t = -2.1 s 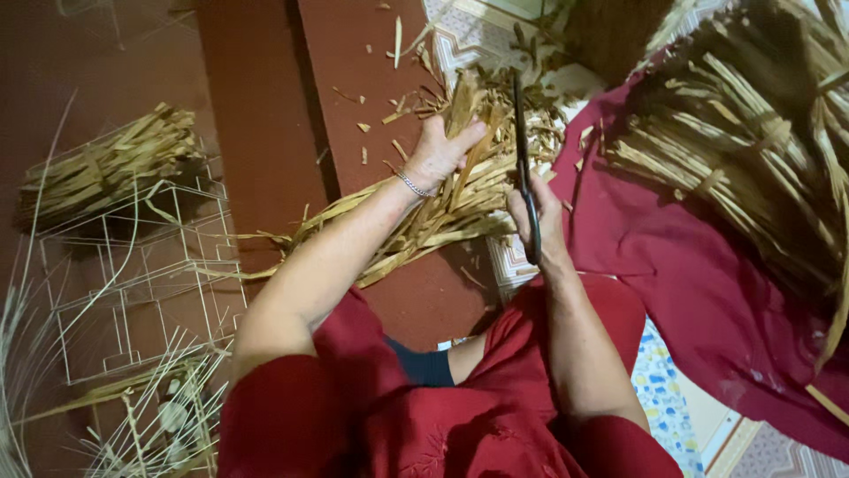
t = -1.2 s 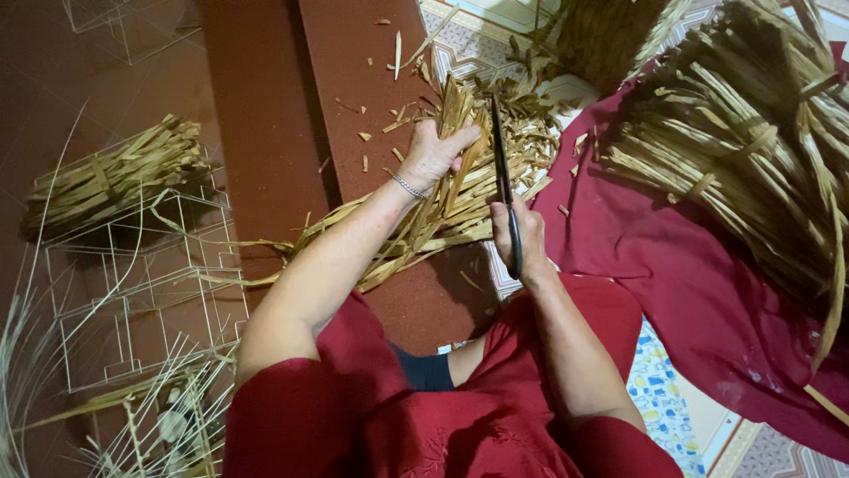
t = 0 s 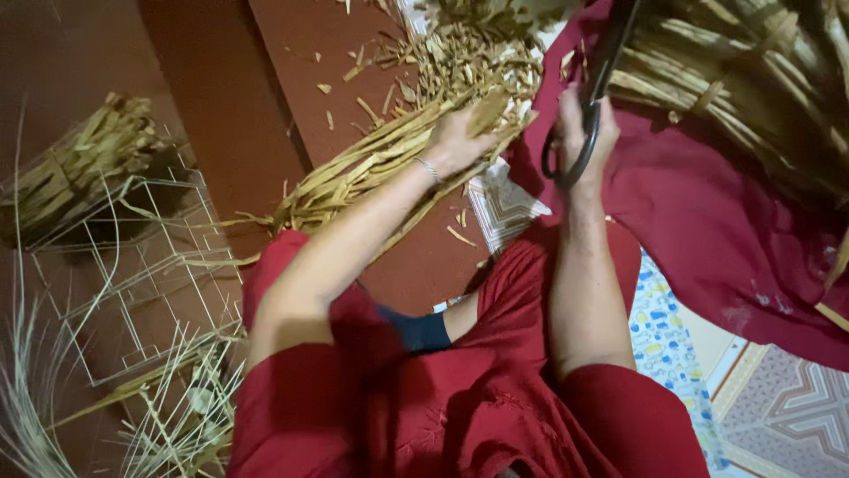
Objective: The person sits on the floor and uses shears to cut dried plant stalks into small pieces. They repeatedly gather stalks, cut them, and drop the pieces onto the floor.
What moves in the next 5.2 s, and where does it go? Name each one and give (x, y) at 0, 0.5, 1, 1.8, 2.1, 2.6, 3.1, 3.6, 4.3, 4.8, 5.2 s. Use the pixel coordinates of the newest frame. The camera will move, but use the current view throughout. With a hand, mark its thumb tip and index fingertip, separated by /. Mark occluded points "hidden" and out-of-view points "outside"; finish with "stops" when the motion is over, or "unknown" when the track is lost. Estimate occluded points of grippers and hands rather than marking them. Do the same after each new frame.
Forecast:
large black shears: (596, 88) (530, 110) (517, 116) (473, 142) (471, 142) (469, 145) (521, 119) (509, 127) (509, 121) (471, 154) (465, 167)
handful of dried stalks: (458, 143) (435, 157) (412, 126) (398, 119) (397, 118) (395, 118) (343, 116) (390, 133) (407, 119) (384, 130) (385, 134)
left hand: (497, 136)/(490, 99) (472, 150)/(469, 146) (448, 101)/(444, 103) (433, 82)/(432, 82) (432, 82)/(431, 82) (430, 81)/(429, 78) (356, 54)/(360, 69) (413, 131)/(411, 114) (438, 112)/(428, 94) (419, 107)/(407, 96) (417, 112)/(390, 95)
right hand: (568, 99)/(569, 95) (482, 145)/(503, 114) (486, 142)/(496, 117) (467, 164)/(465, 143) (465, 166)/(466, 140) (461, 168)/(467, 155) (511, 129)/(504, 139) (505, 129)/(495, 146) (504, 133)/(495, 147) (471, 178)/(463, 155) (463, 191)/(455, 165)

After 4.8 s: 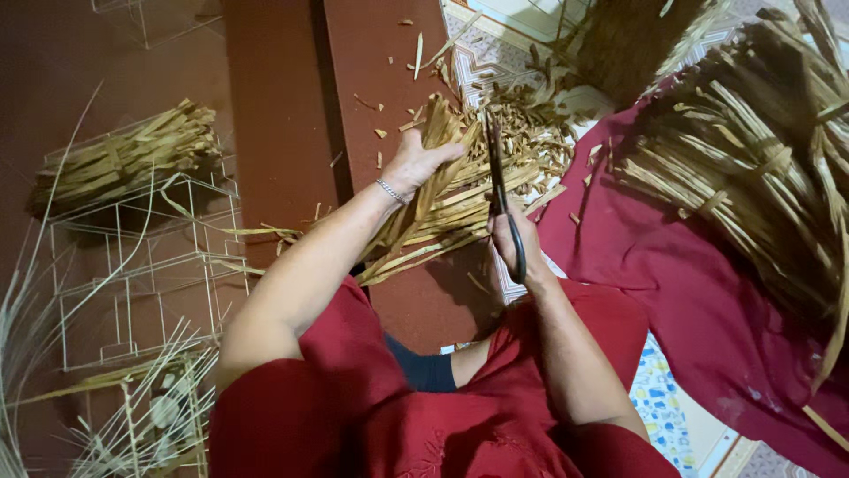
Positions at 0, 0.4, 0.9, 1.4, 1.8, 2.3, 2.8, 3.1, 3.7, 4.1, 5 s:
large black shears: (500, 195) (494, 205) (541, 168) (569, 164) (602, 164) (520, 196) (500, 202) (502, 200) (574, 184) (578, 183) (518, 202)
handful of dried stalks: (427, 165) (428, 167) (432, 169) (471, 183) (494, 178) (455, 174) (448, 171) (449, 169) (427, 151) (450, 184) (450, 158)
left hand: (462, 149)/(451, 140) (463, 152)/(437, 137) (473, 165)/(473, 149) (506, 193)/(512, 172) (526, 187)/(531, 172) (488, 152)/(486, 149) (481, 153)/(476, 154) (482, 151)/(479, 150) (457, 147)/(449, 123) (465, 192)/(454, 184) (487, 145)/(487, 137)
right hand: (499, 215)/(491, 196) (491, 225)/(484, 204) (498, 187)/(515, 156) (518, 189)/(542, 156) (544, 188)/(572, 156) (506, 217)/(505, 197) (491, 225)/(494, 201) (495, 221)/(495, 208) (558, 192)/(559, 188) (563, 185)/(562, 198) (523, 211)/(504, 225)

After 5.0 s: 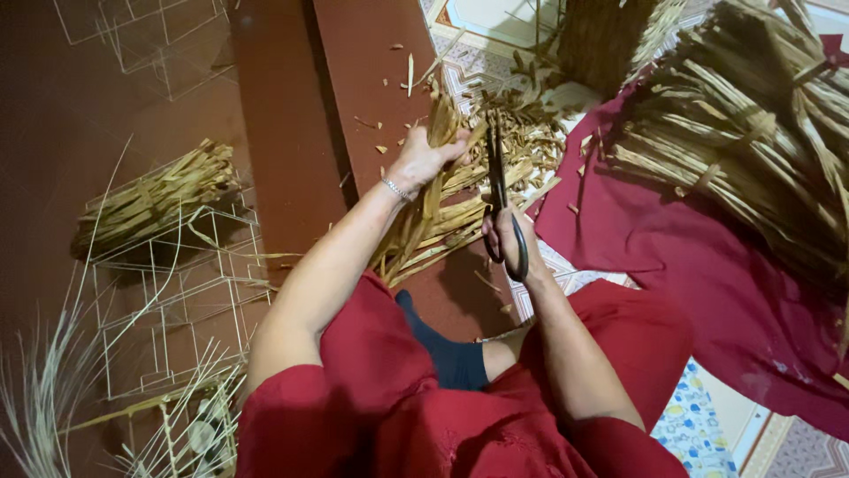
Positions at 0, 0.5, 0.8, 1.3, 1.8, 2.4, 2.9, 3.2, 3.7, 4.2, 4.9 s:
large black shears: (500, 197) (487, 198) (483, 198) (524, 187) (512, 187) (493, 194) (482, 197) (483, 197) (483, 198) (502, 192) (526, 191)
handful of dried stalks: (431, 162) (436, 168) (434, 166) (383, 149) (416, 181) (419, 155) (424, 164) (426, 160) (430, 161) (412, 157) (368, 140)
left hand: (463, 146)/(464, 139) (467, 153)/(464, 154) (467, 151)/(464, 154) (389, 154)/(398, 140) (430, 176)/(431, 167) (452, 144)/(444, 145) (453, 151)/(445, 152) (458, 144)/(450, 145) (460, 146)/(455, 146) (438, 129)/(437, 131) (379, 131)/(403, 103)
right hand: (504, 204)/(490, 220) (482, 213)/(484, 200) (480, 214)/(479, 206) (527, 188)/(504, 198) (513, 188)/(495, 199) (493, 202)/(485, 216) (483, 210)/(474, 210) (484, 211)/(472, 207) (479, 212)/(481, 201) (496, 204)/(493, 207) (528, 191)/(512, 198)

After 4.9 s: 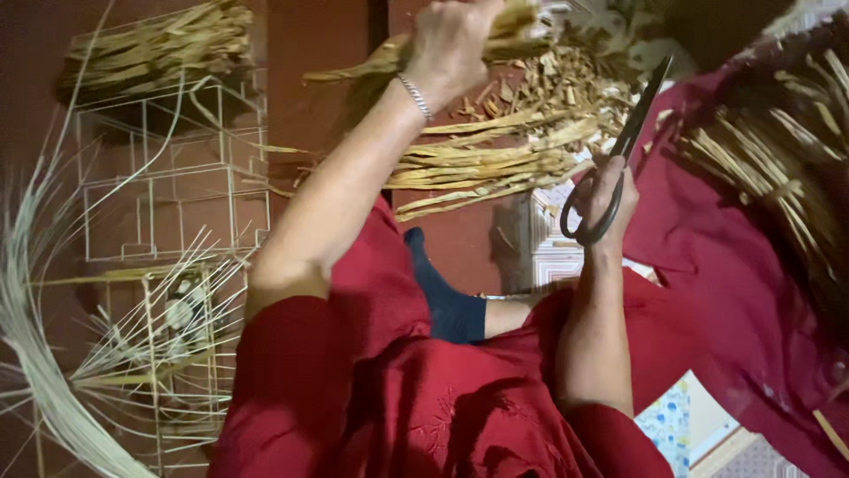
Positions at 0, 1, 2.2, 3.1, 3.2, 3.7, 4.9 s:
large black shears: (617, 157) (588, 155) (575, 156) (633, 183) (650, 171) (657, 152) (678, 152)
handful of dried stalks: (451, 42) (485, 83) (537, 103) (490, 111) (481, 94) (492, 116) (549, 148)
left hand: (468, 33)/(509, 3) (527, 90)/(522, 77) (575, 100)/(569, 94) (511, 107)/(514, 92) (510, 101)/(505, 85) (501, 115)/(505, 110) (580, 171)/(591, 144)
right hand: (622, 158)/(595, 160) (580, 166)/(568, 170) (567, 173)/(562, 170) (627, 166)/(622, 167) (631, 161)/(638, 164) (637, 153)/(645, 154) (607, 167)/(645, 135)

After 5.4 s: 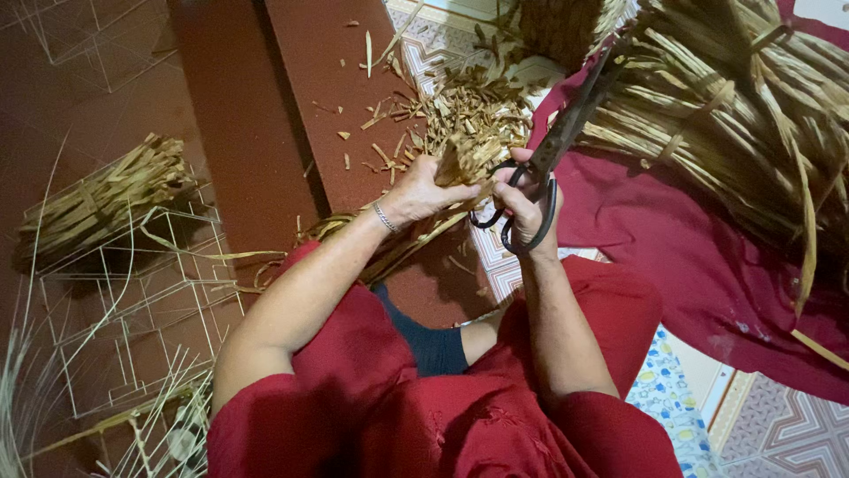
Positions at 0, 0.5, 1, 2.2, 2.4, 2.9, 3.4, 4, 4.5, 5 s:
large black shears: (547, 157) (530, 168) (531, 159) (473, 178) (471, 178) (485, 170) (557, 153) (543, 147) (523, 157) (469, 182)
handful of dried stalks: (448, 183) (429, 205) (439, 190) (412, 144) (412, 143) (386, 143) (377, 143) (432, 161) (399, 129) (406, 146)
left hand: (475, 192)/(478, 174) (468, 193)/(468, 176) (472, 193)/(475, 179) (444, 122)/(442, 121) (442, 122)/(444, 122) (413, 106)/(416, 104) (401, 131)/(428, 103) (448, 158)/(449, 149) (435, 103)/(423, 98) (437, 126)/(431, 122)
right hand: (502, 186)/(518, 152) (487, 195)/(508, 164) (488, 193)/(508, 161) (469, 199)/(465, 173) (466, 198)/(466, 179) (479, 186)/(479, 181) (561, 155)/(535, 159) (541, 153)/(523, 160) (521, 163)/(509, 176) (473, 199)/(461, 179)

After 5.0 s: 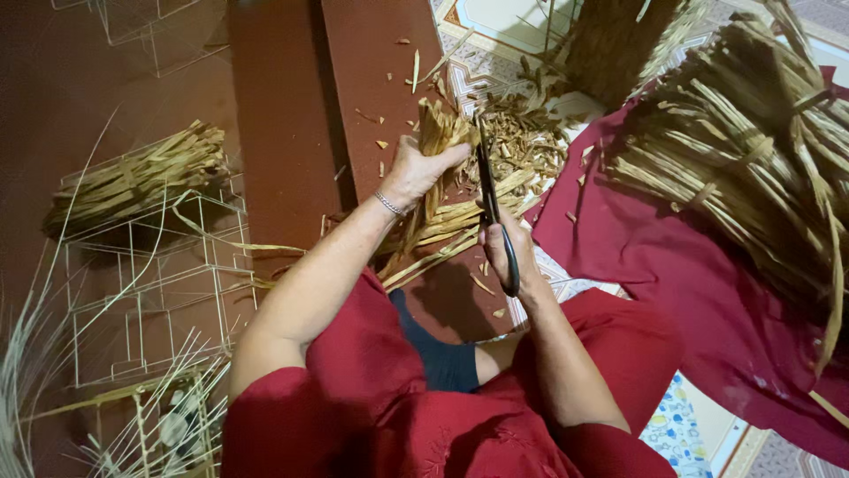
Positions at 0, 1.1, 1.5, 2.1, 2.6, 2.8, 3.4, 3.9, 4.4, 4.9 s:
large black shears: (491, 206) (597, 185) (603, 184) (525, 197) (551, 190) (565, 191) (575, 189) (573, 185) (521, 199) (503, 201)
handful of dried stalks: (434, 165) (437, 173) (475, 192) (446, 158) (473, 184) (485, 193) (475, 191) (473, 194) (450, 168) (446, 165)
left hand: (466, 150)/(460, 145) (454, 168)/(462, 161) (491, 190)/(493, 176) (477, 148)/(450, 134) (501, 205)/(504, 178) (509, 220)/(518, 189) (504, 212)/(511, 187) (503, 210)/(509, 188) (481, 152)/(478, 141) (480, 150)/(477, 141)
right hand: (494, 222)/(483, 202) (603, 187)/(572, 189) (605, 188)/(576, 189) (520, 211)/(522, 193) (510, 206)/(529, 182) (517, 206)/(543, 179) (520, 209)/(549, 174) (526, 210)/(544, 177) (504, 217)/(517, 189) (496, 219)/(503, 192)

